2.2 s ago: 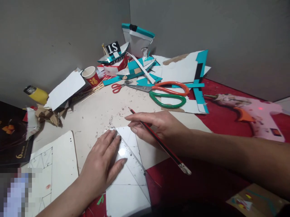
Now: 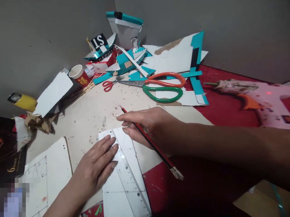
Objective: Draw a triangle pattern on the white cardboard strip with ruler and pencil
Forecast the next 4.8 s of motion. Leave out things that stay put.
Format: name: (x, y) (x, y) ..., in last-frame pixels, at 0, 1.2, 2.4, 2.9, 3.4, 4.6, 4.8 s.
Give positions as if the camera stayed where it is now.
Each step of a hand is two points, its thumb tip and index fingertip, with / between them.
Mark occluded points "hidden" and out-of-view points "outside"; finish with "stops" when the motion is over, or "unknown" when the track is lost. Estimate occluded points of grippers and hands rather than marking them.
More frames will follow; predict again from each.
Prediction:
clear plastic ruler: (126, 173) (128, 159) (132, 160) (137, 161) (137, 161) stops
red and black pencil: (151, 143) outside (175, 164) (140, 98) (142, 99) (132, 112) (132, 114)
white cardboard strip: (124, 178) (127, 178) (140, 172) stops
left hand: (113, 162)/(119, 147) (116, 160)/(116, 144) (121, 163)/(117, 144) (120, 161)/(120, 143) (121, 163)/(121, 142) stops
right hand: (125, 129)/(116, 120) outside (174, 179)/(154, 176) (112, 102)/(109, 112) (116, 104)/(114, 112) (116, 128)/(115, 130) (115, 129)/(114, 130)

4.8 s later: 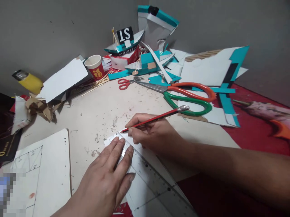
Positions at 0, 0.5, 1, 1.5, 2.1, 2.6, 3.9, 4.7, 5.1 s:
red and black pencil: (154, 119) (152, 121) (150, 122) (151, 121) (152, 117) (152, 116) (152, 111) (155, 118) (149, 122)
right hand: (130, 131)/(129, 132) (128, 131)/(128, 134) (128, 131)/(127, 135) (130, 130)/(128, 135) (133, 131)/(132, 135) (134, 133)/(134, 137) (140, 136)/(143, 140) (133, 131)/(130, 131) (130, 130)/(128, 132)

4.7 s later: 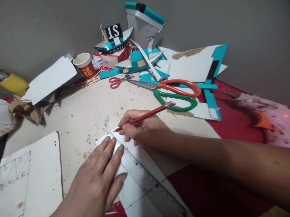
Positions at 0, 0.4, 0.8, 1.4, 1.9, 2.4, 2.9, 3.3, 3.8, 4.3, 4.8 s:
red and black pencil: (145, 116) (139, 120) (139, 121) (140, 121) (141, 119) (142, 117) (143, 117) (142, 117) (143, 116) (142, 119) (142, 121)
right hand: (124, 130)/(121, 130) (121, 129)/(119, 132) (120, 130)/(119, 132) (122, 133)/(122, 134) (124, 133)/(125, 136) (125, 134)/(127, 137) (128, 135)/(133, 140) (127, 135)/(133, 140) (129, 137)/(136, 141) (130, 140)/(138, 144) (130, 142)/(139, 145)

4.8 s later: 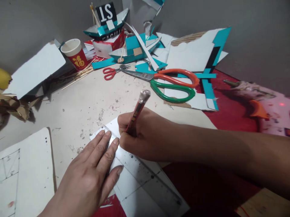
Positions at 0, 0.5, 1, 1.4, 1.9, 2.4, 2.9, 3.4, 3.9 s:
clear plastic ruler: (134, 165) (133, 167) (133, 167) (130, 165) (130, 170) (129, 164) (125, 163) (112, 161) (98, 143)
red and black pencil: (136, 113) (145, 106) (140, 111) (167, 104) (153, 113) (149, 114) (142, 121) (150, 147) (156, 124)
left hand: (118, 166)/(118, 143) (116, 166)/(116, 147) (116, 167)/(115, 147) (116, 169)/(114, 149) (115, 173)/(114, 151) (109, 178)/(113, 175) (107, 181)/(110, 175) (98, 175)/(101, 181) (68, 146)/(76, 151)
right hand: (124, 136)/(133, 139) (127, 133)/(135, 137) (127, 134)/(134, 139) (120, 109)/(115, 116) (120, 101)/(113, 103) (115, 105)/(112, 109) (112, 114)/(112, 117) (119, 155)/(121, 146) (118, 122)/(120, 120)

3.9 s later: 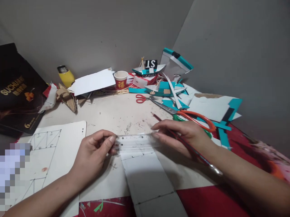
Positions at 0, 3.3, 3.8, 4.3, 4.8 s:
clear plastic ruler: (135, 143) (141, 156) (140, 156) (138, 159) (119, 144)
red and black pencil: (186, 144) hidden (158, 123) (161, 122) (177, 127)
left hand: (116, 137)/(117, 142) (136, 182)/(139, 170) (137, 183)/(139, 170) (133, 180)/(134, 172) (121, 147)/(120, 150)

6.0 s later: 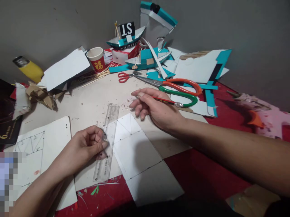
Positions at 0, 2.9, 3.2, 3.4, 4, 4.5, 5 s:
clear plastic ruler: (106, 143) (122, 126) (104, 124) (100, 122) (112, 125) stops
left hand: (113, 143)/(103, 142) (113, 161)/(119, 156) (106, 143)/(107, 142) (103, 135)/(104, 137) (115, 135)/(108, 125) (115, 135)/(104, 117) (113, 137)/(106, 117)

